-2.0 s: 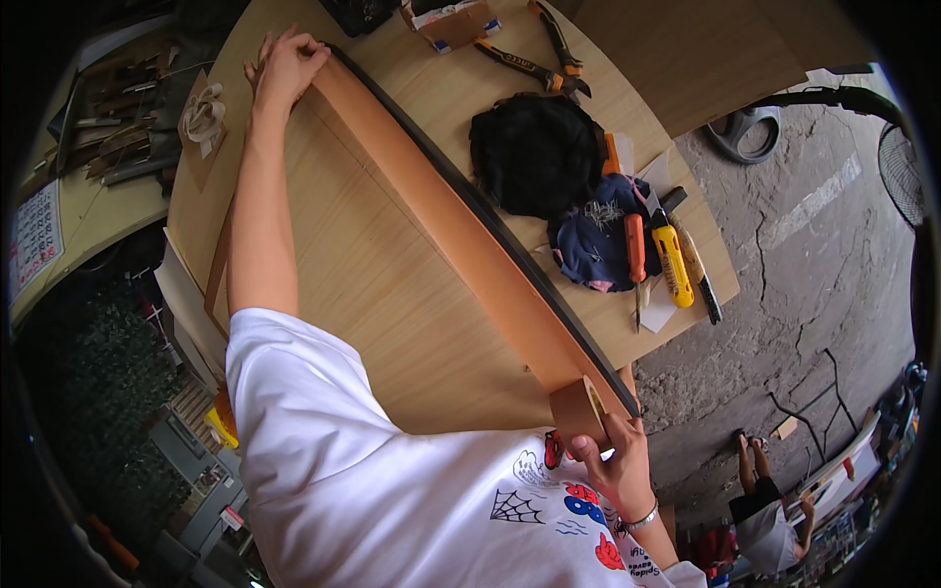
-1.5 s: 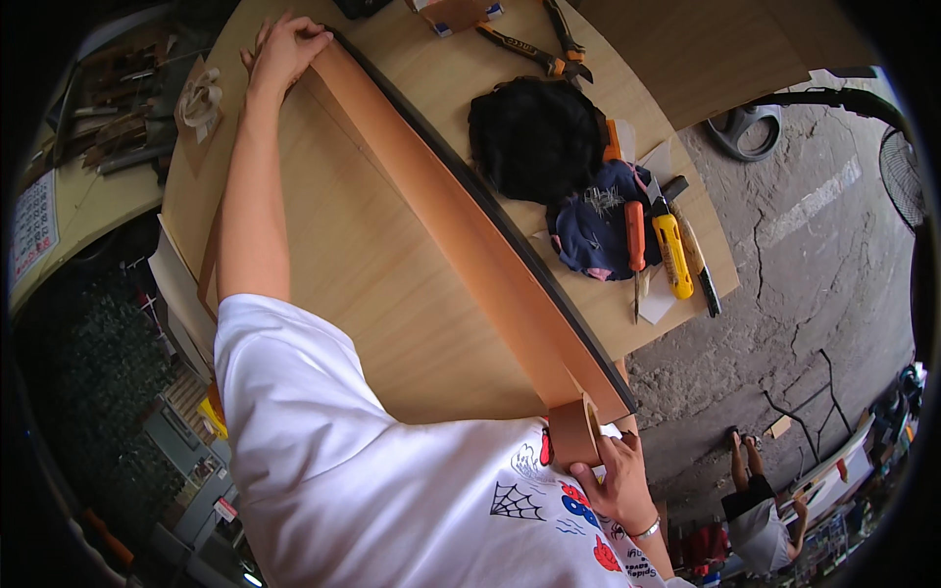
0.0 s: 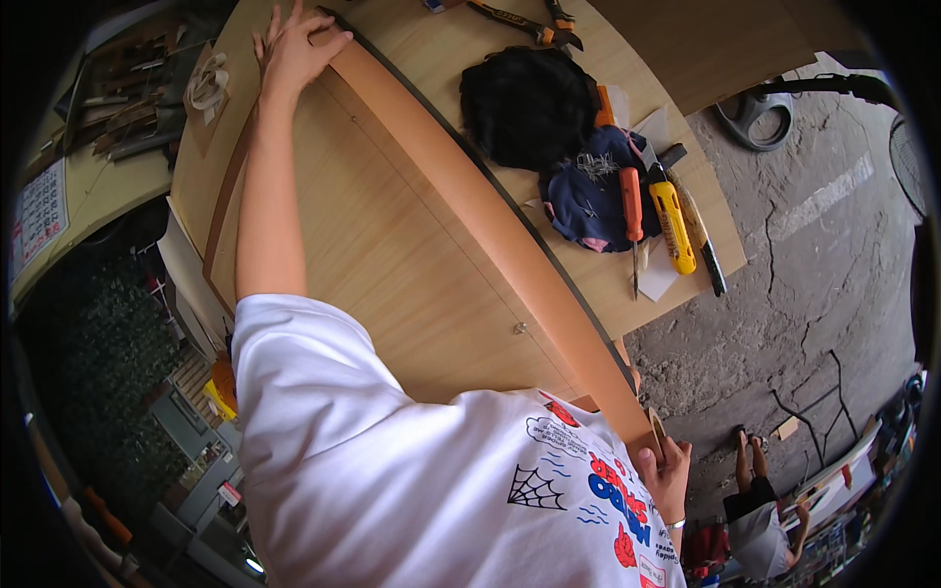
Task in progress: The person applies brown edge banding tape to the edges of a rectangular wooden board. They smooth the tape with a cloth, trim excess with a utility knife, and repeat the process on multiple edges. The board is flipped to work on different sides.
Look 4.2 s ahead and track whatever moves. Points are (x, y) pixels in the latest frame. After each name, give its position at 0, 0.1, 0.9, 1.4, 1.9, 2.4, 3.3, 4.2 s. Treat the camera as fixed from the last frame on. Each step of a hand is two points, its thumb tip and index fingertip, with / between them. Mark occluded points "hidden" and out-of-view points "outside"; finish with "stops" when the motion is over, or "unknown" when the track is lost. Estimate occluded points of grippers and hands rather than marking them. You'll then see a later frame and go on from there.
brown tape roll: (648, 442) (649, 443) (643, 436) (637, 435) (636, 428) stops
left hand: (345, 38)/(324, 19) (348, 40)/(326, 19) (389, 72)/(362, 45) unknown
right hand: (640, 449)/(655, 455) (642, 447)/(655, 450) (638, 435)/(657, 448) (630, 437)/(646, 443) (630, 434)/(642, 420) (632, 430)/(642, 410) (630, 425)/(639, 407) (629, 430)/(638, 403)

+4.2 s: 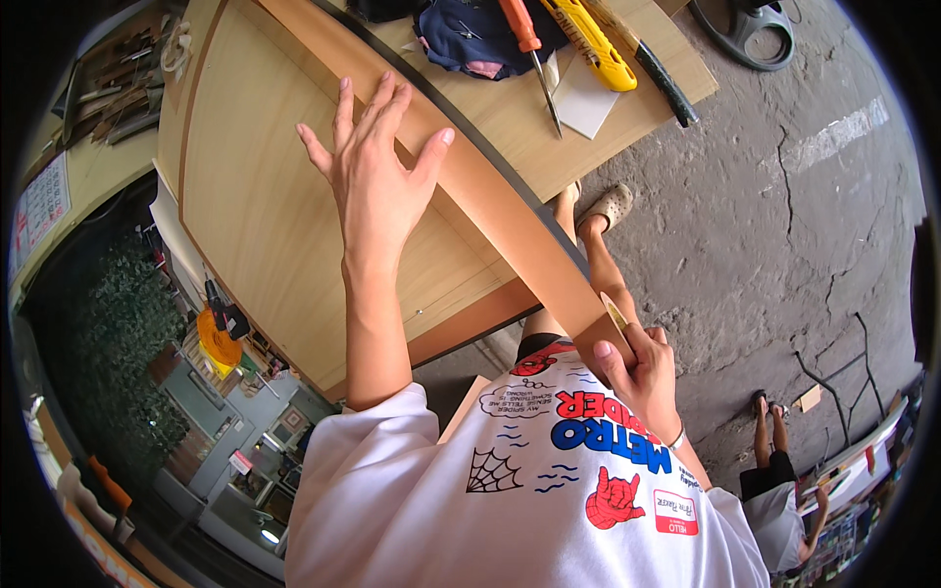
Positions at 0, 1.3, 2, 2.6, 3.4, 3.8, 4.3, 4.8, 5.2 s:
brown tape roll: (607, 340) (597, 321) (599, 274) (610, 275) hidden hidden hidden hidden hidden
left hand: (446, 131)/(410, 89) (604, 305)/(555, 232) (571, 257)/(563, 241) (591, 266)/(568, 245) (582, 301)/(568, 283) (593, 306)/(581, 290) (586, 301)/(574, 285) (572, 281)/(550, 269) (575, 289)/(547, 294)
right hand: (593, 348)/(609, 314) (592, 335)/(603, 314) (589, 229)/(597, 225) (459, 73)/(470, 72) outside outside outside (382, 13)/(387, 16) (551, 181)/(563, 185)

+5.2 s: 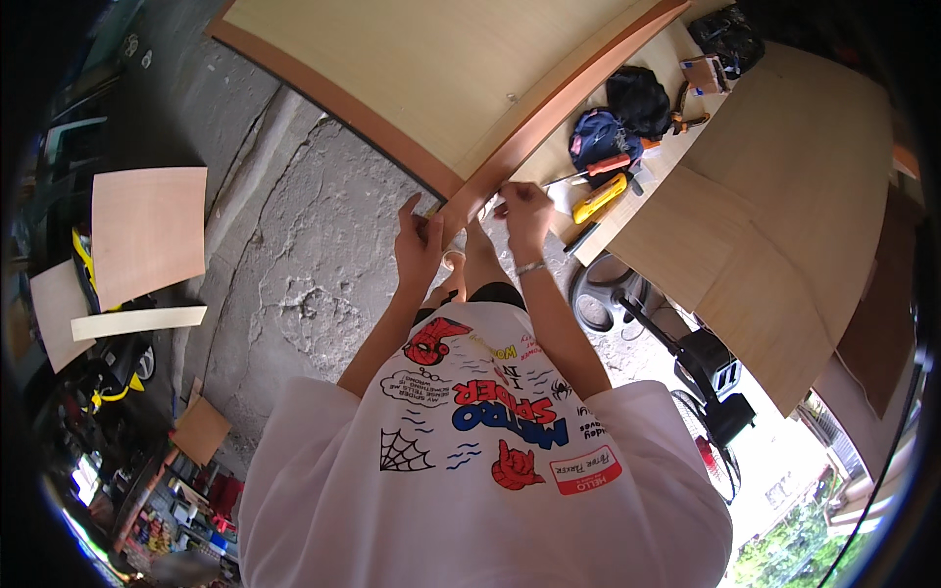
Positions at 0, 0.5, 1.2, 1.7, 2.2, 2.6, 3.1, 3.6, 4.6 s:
yellow utility knife: (600, 197) (603, 193) (601, 204) (481, 231) (485, 229) (482, 227) (485, 232) (490, 239) (431, 31)
left hand: (439, 216)/(417, 198) (449, 213)/(430, 196) (447, 211)/(442, 197) (449, 213)/(444, 197) (449, 212)/(445, 196) (449, 212)/(444, 197) (448, 213)/(444, 197) (448, 212)/(443, 197) (348, 187)/(333, 149)
right hand: (506, 182)/(502, 190) (592, 183)/(627, 184) (607, 202)/(610, 189) (485, 243)/(484, 212) (493, 244)/(486, 210) (494, 244)/(487, 211) (497, 247)/(489, 215) (501, 254)/(494, 221) (457, 65)/(480, 45)

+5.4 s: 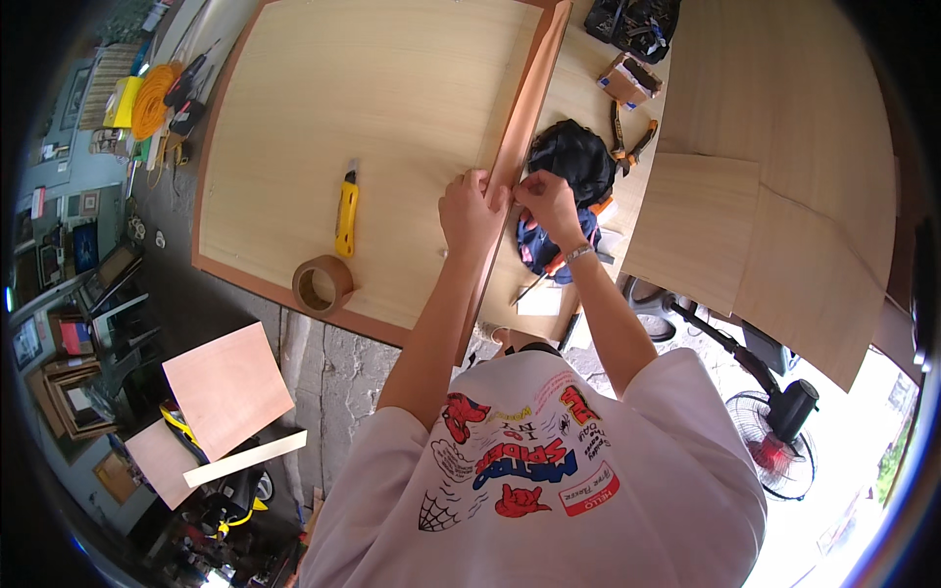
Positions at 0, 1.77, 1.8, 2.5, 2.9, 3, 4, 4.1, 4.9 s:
left hand: (504, 189)/(485, 177) (509, 264)/(499, 258) (504, 272)/(493, 267) (479, 339)/(465, 339) (463, 363)/(455, 366) (464, 372)/(457, 375) (458, 369)/(450, 370) (454, 368)/(447, 367) (448, 361)/(441, 361)
right hand: (517, 191)/(521, 192) (564, 88)/(558, 97) (568, 86)/(558, 94) (591, 21)/(592, 21) (592, 6)/(597, 8) (592, 6)/(603, 9) (540, 130)/(539, 135) (531, 145)/(532, 151) (486, 263)/(489, 269)

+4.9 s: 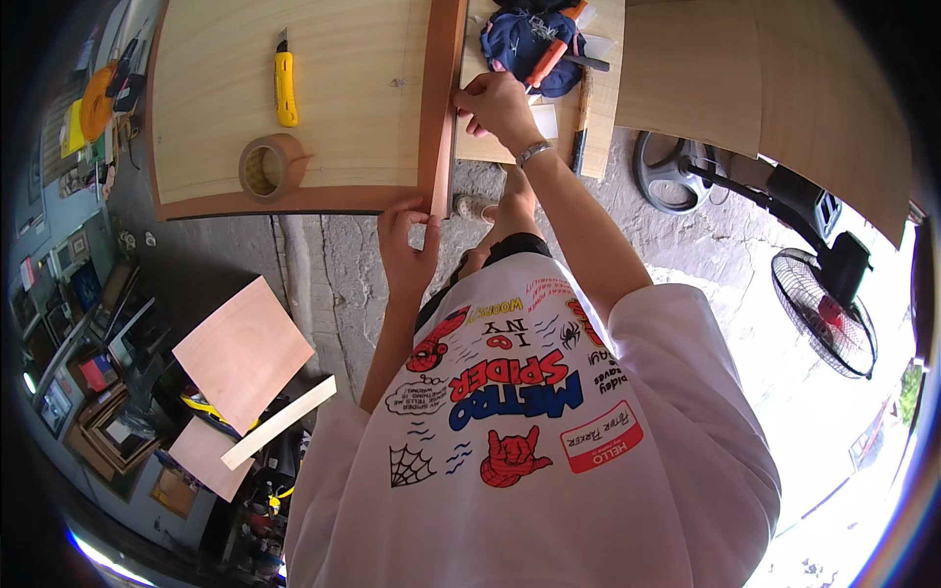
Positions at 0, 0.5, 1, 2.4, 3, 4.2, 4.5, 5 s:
left hand: (435, 221)/(426, 222) (435, 217)/(426, 219) (433, 217)/(426, 219) (429, 229)/(423, 230) (433, 247)/(428, 245) (439, 245)/(432, 244) (445, 238)/(434, 238) (437, 235)/(431, 237)
right hand: (456, 96)/(463, 105) (450, 166)/(458, 175) (444, 219)/(455, 220) (461, 105)/(471, 112) outside outside outside outside

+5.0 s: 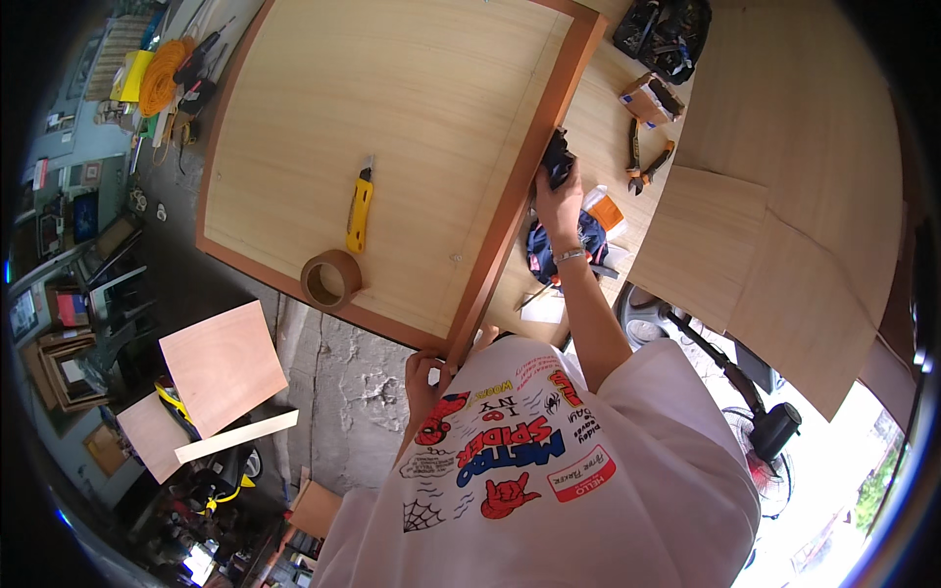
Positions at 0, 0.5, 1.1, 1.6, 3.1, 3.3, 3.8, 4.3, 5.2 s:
black cloth: (557, 157) (574, 95) (595, 33) (547, 156) (511, 221) (533, 173) (585, 54) (558, 130) (587, 27)
left hand: (446, 367)/(441, 367) (444, 370)/(439, 370) (442, 367)/(438, 369) (446, 357)/(440, 359) (450, 346)/(441, 347) (449, 354)/(440, 355) (444, 363)/(439, 365) stops
right hand: (541, 170)/(555, 156) (571, 114)/(576, 79) (593, 49)/(594, 22) (548, 179)/(546, 144) (514, 235)/(514, 202) (540, 193)/(533, 158) (590, 76)/(584, 47) (571, 158)/(549, 119) (595, 42)/(583, 13)

